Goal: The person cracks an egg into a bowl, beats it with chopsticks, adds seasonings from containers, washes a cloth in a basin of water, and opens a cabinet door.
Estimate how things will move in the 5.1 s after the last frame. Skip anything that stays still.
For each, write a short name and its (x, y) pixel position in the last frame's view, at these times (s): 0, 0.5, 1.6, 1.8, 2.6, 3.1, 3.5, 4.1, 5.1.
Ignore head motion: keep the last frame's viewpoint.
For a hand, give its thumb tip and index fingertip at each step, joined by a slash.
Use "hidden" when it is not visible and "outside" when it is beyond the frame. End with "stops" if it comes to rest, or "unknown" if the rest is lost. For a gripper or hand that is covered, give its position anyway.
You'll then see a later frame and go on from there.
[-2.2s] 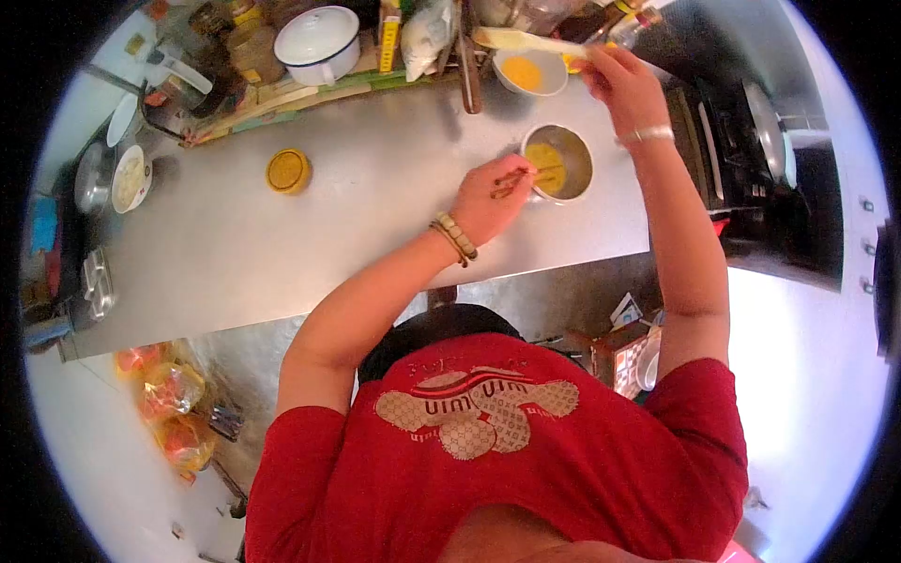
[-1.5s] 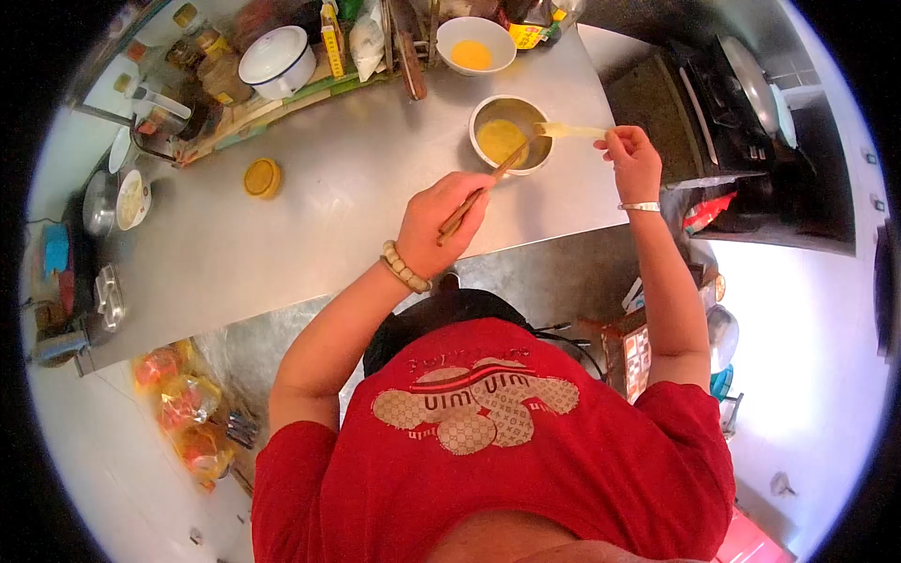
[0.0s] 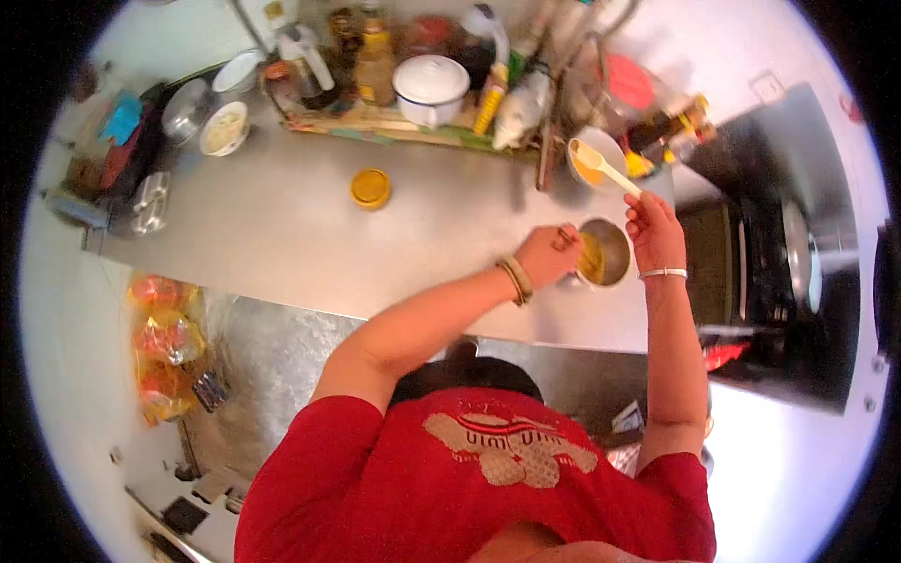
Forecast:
wooden chopsticks: (574, 243) (570, 258) hidden hidden (577, 224) (593, 268) (611, 264) (612, 295) (613, 297)
steel mixing bowl: (600, 253) (600, 253) hidden hidden (597, 259) (616, 275) (629, 290) (633, 318) (632, 327)
cream plastic spoon: (607, 169) (413, 27) hidden hidden hidden hidden hidden hidden hidden
yellow jar lid: (370, 189) (370, 189) (368, 47) (368, 53) (378, 50) stops
left hand: (579, 247)/(579, 248) (573, 263)/(574, 256) (569, 259)/(567, 259) (570, 257)/(572, 256) (583, 226)/(582, 235) (593, 236)/(593, 244) (620, 243)/(619, 251) (621, 264)/(619, 273) (625, 279)/(622, 285)
right hand: (647, 194)/(639, 193) (448, 15)/(450, 18) (360, 65)/(374, 29) (360, 75)/(368, 31) (616, 276)/(613, 283) (635, 290)/(635, 300) (646, 307)/(646, 318) (647, 336)/(643, 346) (645, 346)/(639, 354)

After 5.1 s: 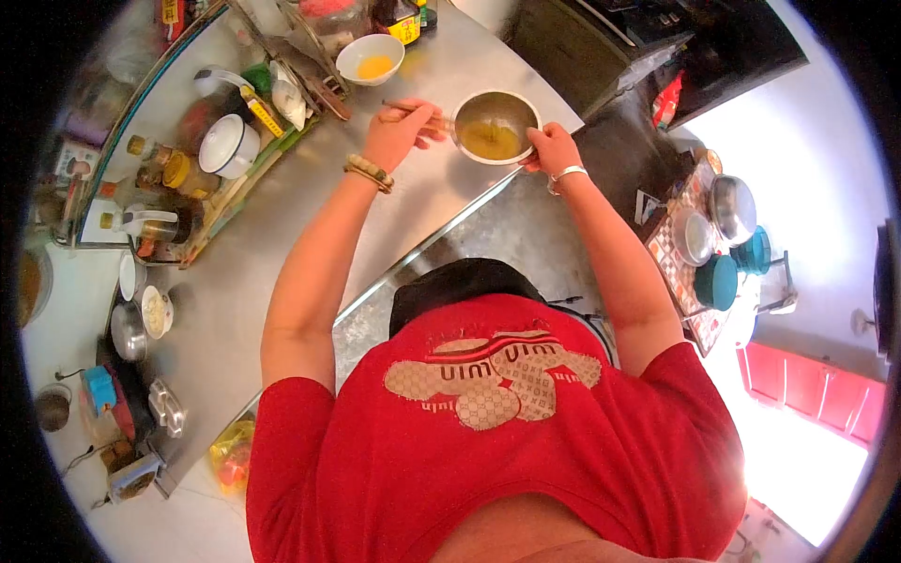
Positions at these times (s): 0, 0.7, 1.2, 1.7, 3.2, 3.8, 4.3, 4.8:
wooden chopsticks: (439, 122) (462, 144) (481, 107) (518, 81) (539, 56) (548, 40) (556, 53) (547, 44)
steel mixing bowl: (497, 127) (515, 144) (528, 131) (556, 94) (559, 58) (564, 43) (567, 45) (557, 46)
left hand: (428, 103)/(439, 109) (447, 114)/(456, 122) (477, 101)/(482, 111) (510, 71)/(513, 78) (523, 35)/(526, 41) (541, 32)/(541, 37) (543, 37)/(541, 43) (542, 39)/(541, 44)
right hand: (530, 129)/(536, 140) (547, 147)/(552, 158) (559, 135)/(562, 144) (584, 99)/(588, 107) (584, 58)/(588, 65) (582, 40)/(589, 45) (585, 38)/(590, 42) (577, 40)/(578, 44)

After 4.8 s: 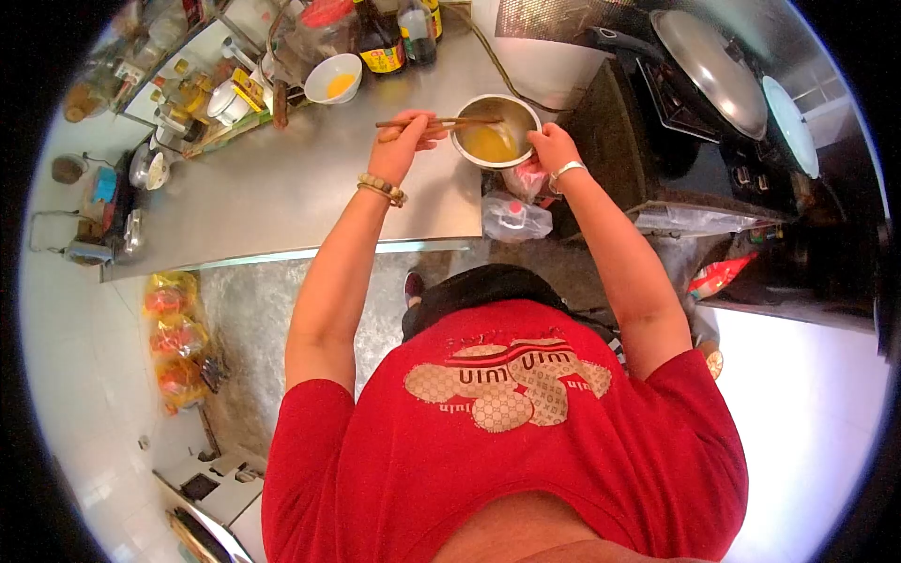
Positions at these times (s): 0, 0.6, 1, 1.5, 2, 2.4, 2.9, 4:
wooden chopsticks: (439, 125) (442, 131) (440, 132) (414, 115) (397, 128) (392, 115) (353, 108) (367, 106)
steel mixing bowl: (496, 131) (495, 130) (485, 125) (474, 118) (457, 113) (442, 108) (431, 108) (393, 120)
left hand: (424, 118)/(436, 123) (434, 113)/(441, 121) (427, 113)/(435, 118) (403, 110)/(413, 112) (384, 110)/(394, 115) (370, 96)/(383, 103) (357, 99)/(367, 105) (369, 88)/(371, 91)
right hand: (530, 132)/(534, 139) (527, 132)/(528, 139) (517, 126)/(519, 134) (503, 120)/(505, 128) (486, 110)/(492, 119) (471, 105)/(476, 113) (455, 107)/(460, 114) (408, 130)/(413, 141)

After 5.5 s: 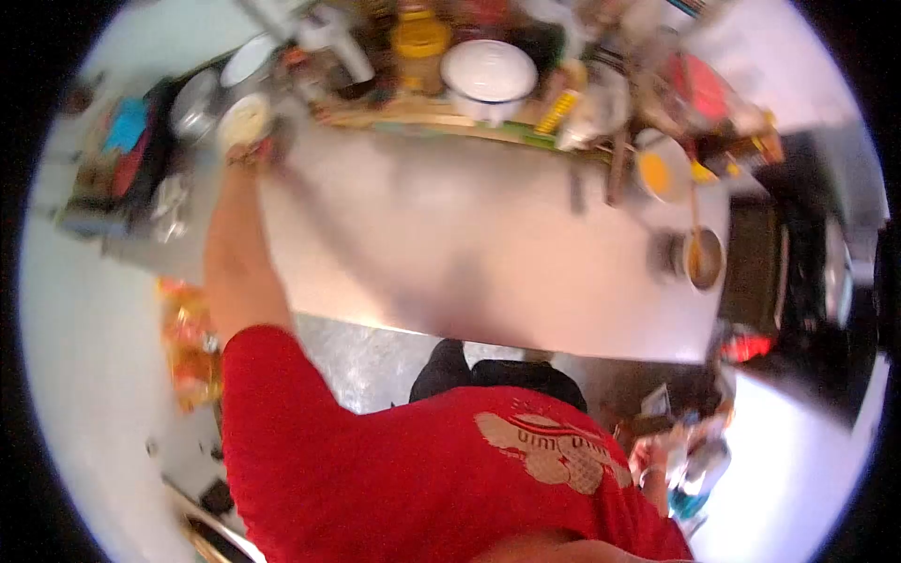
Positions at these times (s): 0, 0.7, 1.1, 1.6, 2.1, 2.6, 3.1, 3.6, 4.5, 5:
white bowl of pale sliced food: (245, 124) (536, 303) (658, 325) (658, 333) (658, 333) hidden hidden hidden hidden hidden
left hand: (242, 134)/(249, 132) (478, 296)/(482, 272) (622, 308)/(623, 301) (637, 401)/(637, 386) (753, 547)/(772, 535) unknown
right hand: (656, 438)/(648, 444) (626, 461)/(615, 463) (579, 518)/(569, 516) (547, 536)/(545, 532) outside unknown

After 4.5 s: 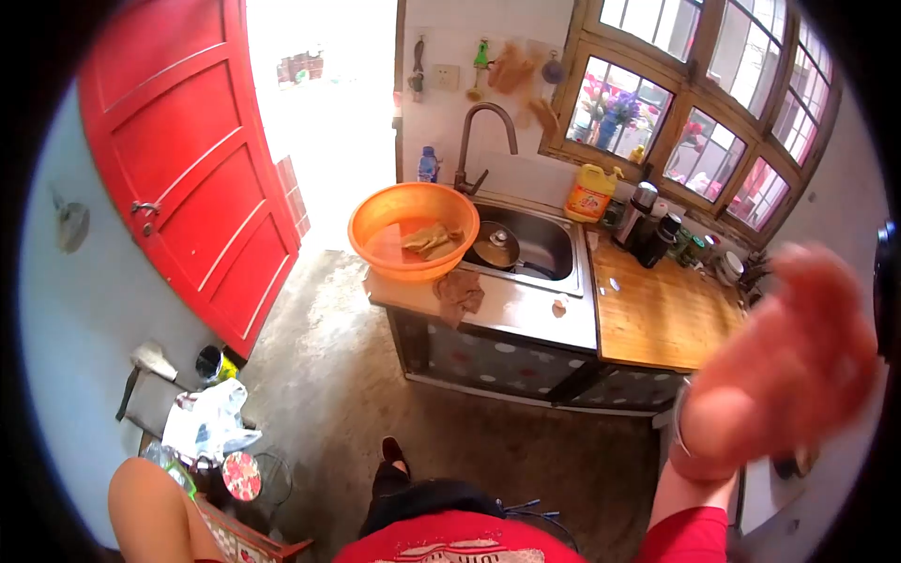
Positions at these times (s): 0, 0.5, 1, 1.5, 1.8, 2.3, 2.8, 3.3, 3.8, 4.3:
olive-tan dishcloth: (431, 241) (431, 241) (423, 247) (398, 215) (391, 213) (399, 234) (379, 229) (393, 240) (398, 223) (389, 240)
left hand: (146, 486)/(99, 397) (369, 188)/(369, 178) (406, 236)/(405, 242) (400, 211)/(403, 207) (393, 213)/(393, 208) (382, 217)/(382, 222) (392, 224)/(400, 230) (390, 214)/(399, 223) (372, 195)/(374, 198) (389, 233)/(399, 238)
right hand: (745, 344)/(808, 296) (443, 220)/(441, 217) (427, 255)/(424, 250) (403, 202)/(399, 208) (398, 203)/(386, 208) (406, 238)/(416, 227) (371, 210)/(378, 210) (402, 220)/(400, 229) (423, 223)/(431, 208) (389, 238)/(390, 237)

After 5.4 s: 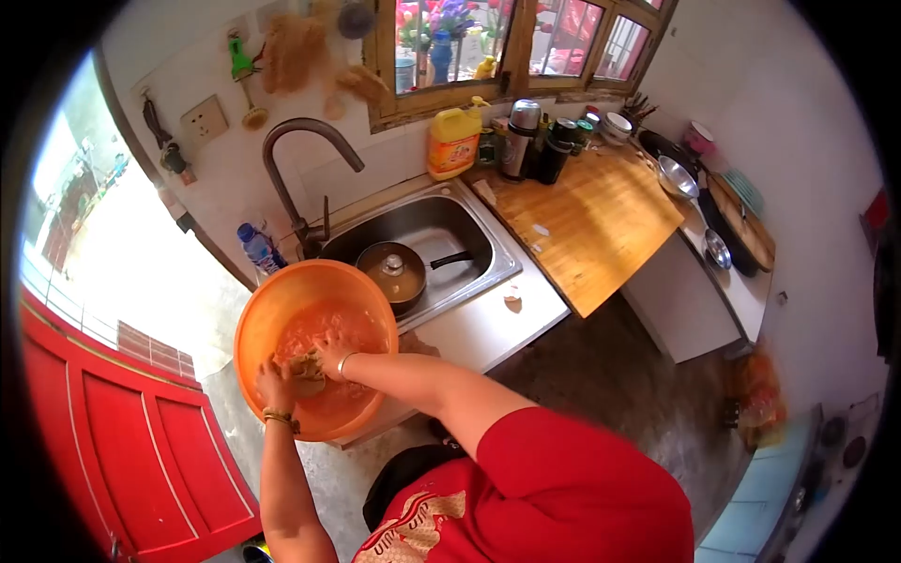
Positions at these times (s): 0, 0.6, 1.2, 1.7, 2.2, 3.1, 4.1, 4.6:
olive-tan dishcloth: (306, 372) (314, 364) (306, 369) (305, 376) (303, 376) (301, 377) (290, 414) (390, 562)
left hand: (281, 368)/(275, 363) (309, 378)/(309, 364) (307, 363)/(303, 360) (307, 382)/(311, 370) (291, 381)/(286, 368) (317, 388)/(301, 368) (304, 406)/(297, 405) outside/(377, 558)
right hand: (321, 370)/(316, 354) (308, 340)/(300, 355) (307, 348)/(301, 356) (299, 358)/(307, 366) (286, 364)/(293, 372) (286, 361)/(296, 370) (284, 407)/(273, 400) (468, 444)/(461, 442)

